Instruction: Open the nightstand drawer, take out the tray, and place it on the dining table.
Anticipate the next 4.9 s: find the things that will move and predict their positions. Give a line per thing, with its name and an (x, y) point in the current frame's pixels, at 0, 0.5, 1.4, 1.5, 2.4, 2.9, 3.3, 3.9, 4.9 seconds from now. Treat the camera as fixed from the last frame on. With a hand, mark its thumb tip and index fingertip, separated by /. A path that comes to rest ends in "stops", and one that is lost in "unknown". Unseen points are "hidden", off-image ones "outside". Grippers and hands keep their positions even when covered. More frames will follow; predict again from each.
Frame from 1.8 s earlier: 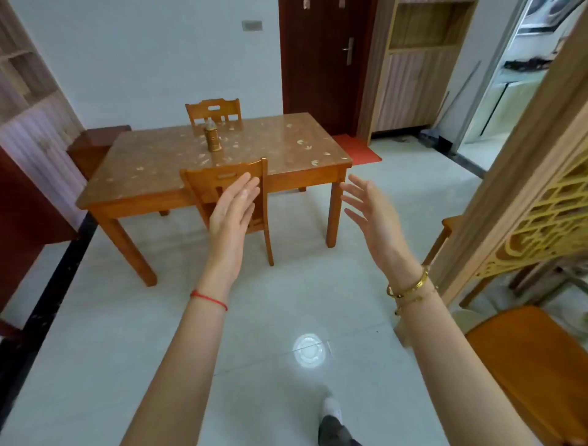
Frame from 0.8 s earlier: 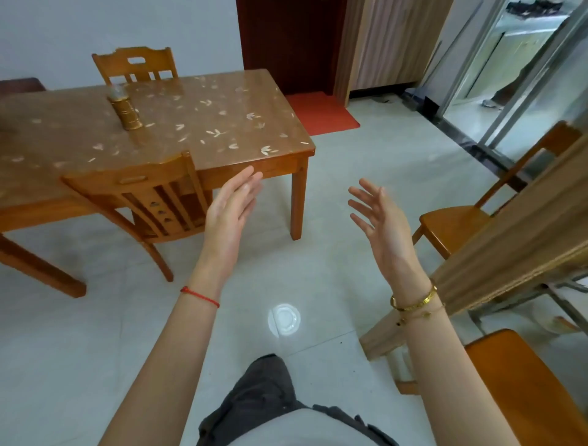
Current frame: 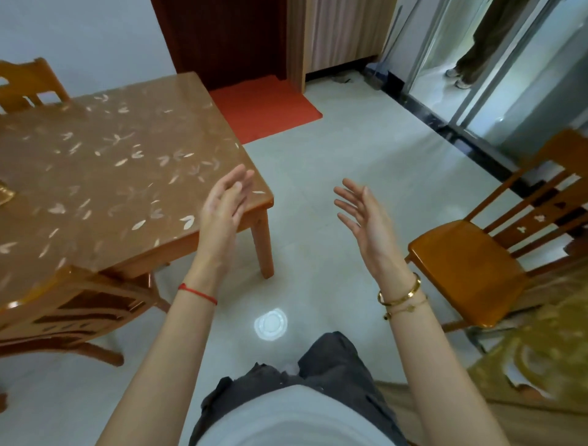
left hand: (238, 184)/(244, 168) (274, 100)/(275, 91) (251, 27)/(249, 23) (244, 18)/(242, 14) outside outside outside outside outside
right hand: (364, 187)/(343, 181) (363, 91)/(346, 94) (302, 13)/(291, 21) (292, 5)/(281, 13) outside outside outside outside outside

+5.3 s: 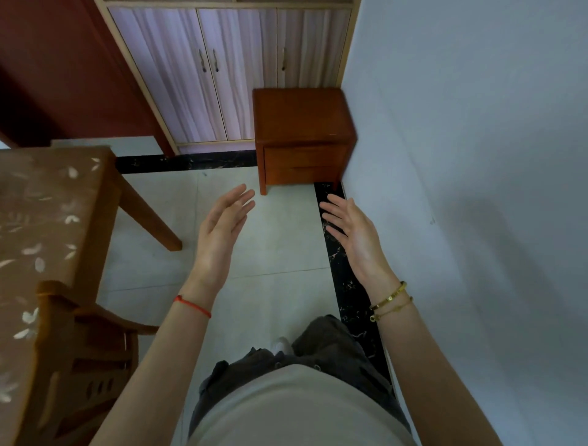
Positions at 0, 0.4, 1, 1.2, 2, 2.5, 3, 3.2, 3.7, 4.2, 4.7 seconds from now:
wooden nightstand drawer: (306, 157) (306, 157) (306, 157) (306, 157) (306, 157) (306, 157) (306, 153) (306, 152) (308, 158) (311, 165) (332, 149)
left hand: (236, 201)/(248, 186) (277, 133)/(284, 125) (302, 87)/(304, 86) (299, 92)/(302, 94) (295, 135)/(296, 141) (300, 142)/(299, 147) (299, 148)/(299, 145) (299, 152)/(300, 147) (299, 162)/(299, 164) (300, 175)/(300, 179) (293, 168)/(298, 170)
right hand: (348, 199)/(327, 196) (360, 136)/(343, 138) (360, 79)/(346, 89) (349, 87)/(338, 96) (322, 133)/(316, 141) (319, 142)/(318, 148) (318, 147)/(317, 151) (319, 149)/(316, 153) (322, 161)/(319, 164) (322, 177)/(319, 178) (324, 167)/(320, 170)

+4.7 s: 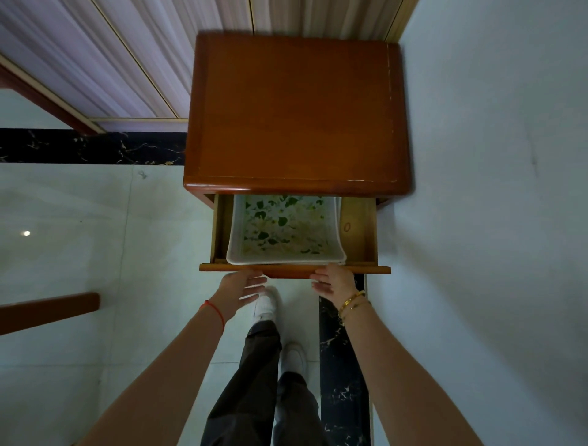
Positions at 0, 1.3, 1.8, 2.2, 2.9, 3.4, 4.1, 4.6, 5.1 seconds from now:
white tray with green leaf pattern: (287, 226) (286, 228) (285, 254) (262, 292) hidden hidden hidden hidden outside
left hand: (254, 271)/(264, 277) (231, 244)/(231, 233) (220, 288)/(222, 266) (166, 369)/(165, 333) unknown
right hand: (324, 269)/(314, 275) (343, 238)/(341, 241) (356, 280)/(353, 273) (369, 334)/(367, 312) outside unknown

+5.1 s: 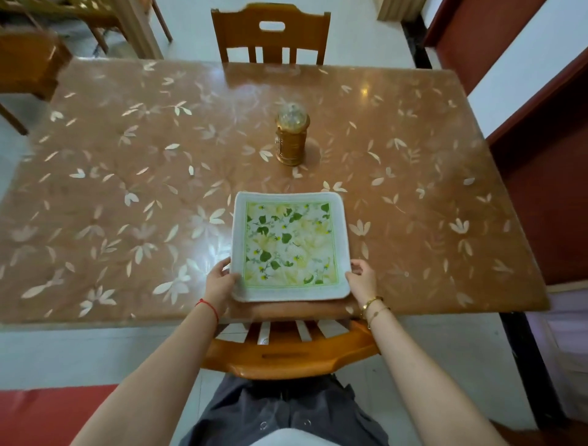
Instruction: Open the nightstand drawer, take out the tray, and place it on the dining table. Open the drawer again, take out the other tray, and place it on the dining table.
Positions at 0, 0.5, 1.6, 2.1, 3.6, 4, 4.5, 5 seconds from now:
left hand: (238, 281)/(233, 262) (231, 296)/(229, 263) (254, 233)/(244, 210) (250, 225)/(250, 202) (272, 215)/(269, 198) (272, 216)/(274, 199) (254, 233)/(246, 215) (253, 265)/(243, 246)
right hand: (351, 277)/(349, 266) (351, 294)/(349, 285) (320, 224)/(324, 207) (315, 212)/(320, 196) (307, 215)/(311, 200) (302, 211)/(300, 197) (328, 224)/(335, 210) (330, 259)/(336, 242)

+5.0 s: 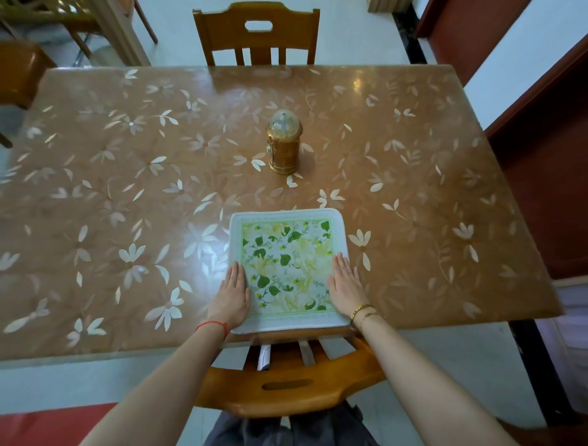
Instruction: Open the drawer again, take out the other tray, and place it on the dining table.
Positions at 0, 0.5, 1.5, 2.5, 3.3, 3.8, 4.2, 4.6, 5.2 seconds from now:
left hand: (248, 284)/(237, 264) (249, 303)/(240, 276) (227, 288)/(228, 261) (264, 238)/(270, 214) (244, 276)/(236, 252) (255, 320)/(250, 289) (276, 348)/(285, 314) (247, 340)/(238, 307) (308, 309)/(320, 300)
right hand: (330, 274)/(335, 255) (333, 286)/(339, 271) (353, 277)/(351, 270) (290, 227)/(288, 213) (329, 261)/(332, 243) (315, 308)/(318, 286) (300, 329)/(302, 310) (329, 319)/(346, 305) (415, 329)/(404, 317)

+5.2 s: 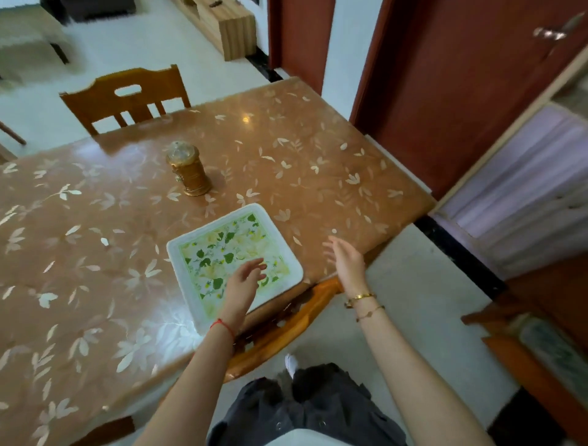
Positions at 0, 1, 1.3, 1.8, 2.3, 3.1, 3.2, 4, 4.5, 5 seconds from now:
floral tray printed BEAUTIFUL: (556, 354) (556, 354) (556, 354) (556, 354) (556, 354) (556, 354) (567, 375) (558, 375) (575, 381) outside
left hand: (257, 270)/(264, 262) (548, 399)/(556, 398) (580, 402)/(587, 404) outside outside (582, 350)/(570, 349) (568, 350)/(555, 345) (553, 346)/(547, 343) (571, 353)/(568, 349) outside
right hand: (335, 243)/(326, 241) outside outside outside outside outside outside outside outside outside

